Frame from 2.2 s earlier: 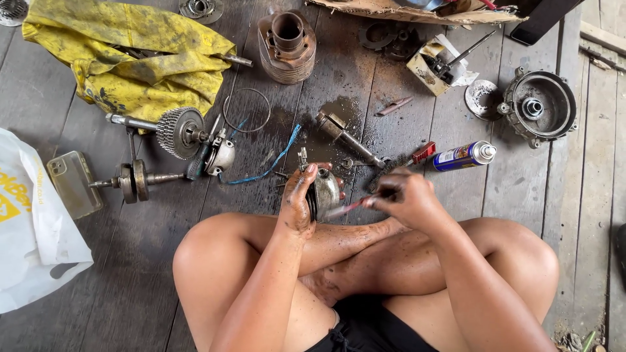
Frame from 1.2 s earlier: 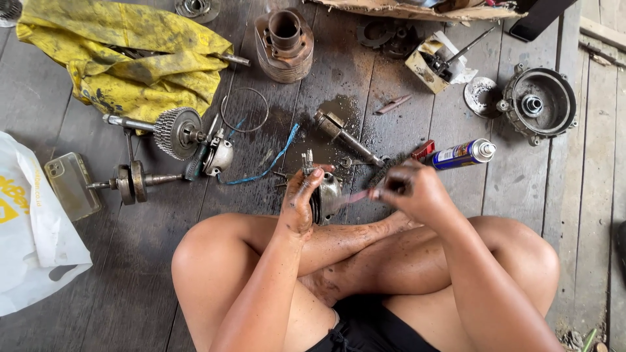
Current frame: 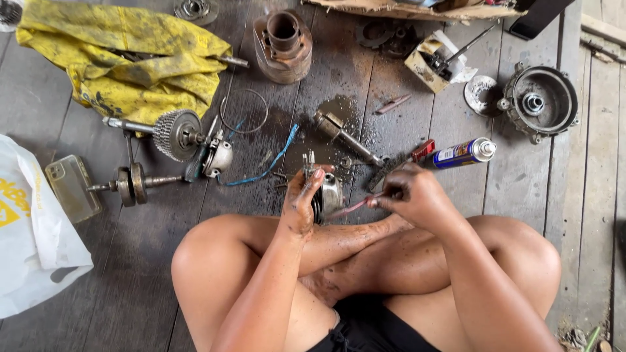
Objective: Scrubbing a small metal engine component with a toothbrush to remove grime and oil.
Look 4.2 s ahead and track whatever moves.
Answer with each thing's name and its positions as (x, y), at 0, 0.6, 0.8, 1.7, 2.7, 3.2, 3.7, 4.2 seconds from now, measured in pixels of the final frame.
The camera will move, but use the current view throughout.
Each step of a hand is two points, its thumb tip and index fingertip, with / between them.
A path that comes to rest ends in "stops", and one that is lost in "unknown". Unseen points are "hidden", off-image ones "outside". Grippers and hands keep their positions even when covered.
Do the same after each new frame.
red toothbrush: (359, 205) (358, 180) (350, 183) (340, 187) (345, 187) (341, 210) (347, 197) (355, 181)
left hand: (317, 171)/(331, 173) (320, 172)/(330, 170) (312, 169)/(327, 167) (311, 170)/(325, 166) stops
right hand: (374, 199)/(391, 192) (369, 190)/(381, 193) (368, 187)/(378, 201) (355, 204)/(354, 206) (368, 190)/(359, 185) (359, 199)/(365, 203) (365, 189)/(369, 192) (369, 185)/(375, 184)

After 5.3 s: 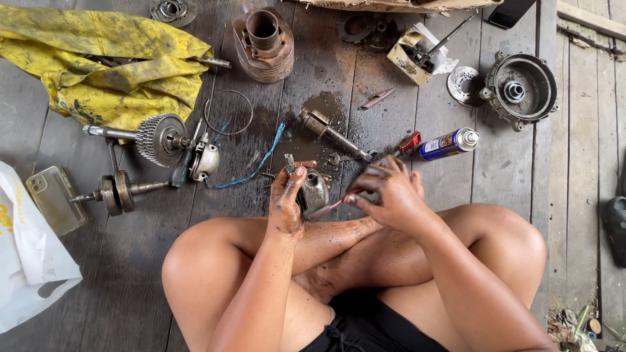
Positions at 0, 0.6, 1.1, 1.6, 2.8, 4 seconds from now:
red toothbrush: (335, 204) (343, 196) (338, 207) (340, 196) (343, 198) (349, 187)
left hand: (300, 168)/(311, 166) (304, 169)/(310, 168) (303, 171)/(309, 169) (305, 171)/(315, 167) (304, 172)/(309, 169) (315, 176)/(319, 172)
right hand: (347, 195)/(355, 196) (355, 191)/(364, 188) (351, 197)/(361, 195) (355, 194)/(367, 188) (353, 193)/(366, 191) (359, 185)/(371, 187)

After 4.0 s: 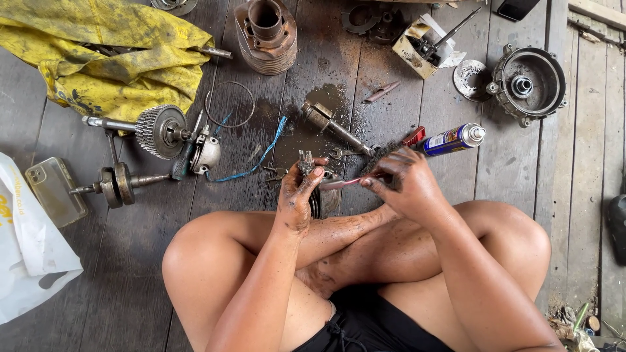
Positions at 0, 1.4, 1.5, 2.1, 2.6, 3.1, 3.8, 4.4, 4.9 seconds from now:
red toothbrush: (352, 182) (340, 204) (353, 185) (344, 192) (346, 189) (347, 190) (336, 202) (346, 190) (336, 207)
right hand: (362, 179)/(374, 182) (352, 198)/(366, 189) (364, 185)/(378, 181) (356, 186)/(369, 187) (359, 187)/(371, 185) (356, 187)/(367, 187) (345, 201)/(356, 197) (353, 187)/(365, 187) (347, 201)/(358, 191)

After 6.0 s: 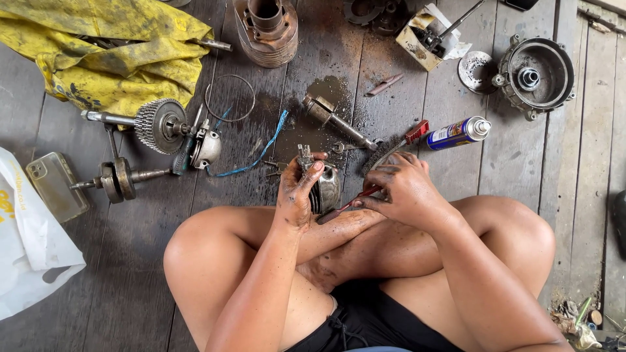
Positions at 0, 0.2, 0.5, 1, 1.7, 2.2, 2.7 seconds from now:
right hand: (358, 201)/(371, 191) (358, 200)/(370, 188) (347, 212)/(362, 194) (350, 213)/(358, 193) (361, 199)/(369, 189) (362, 199)/(370, 187) (364, 204)/(372, 189)

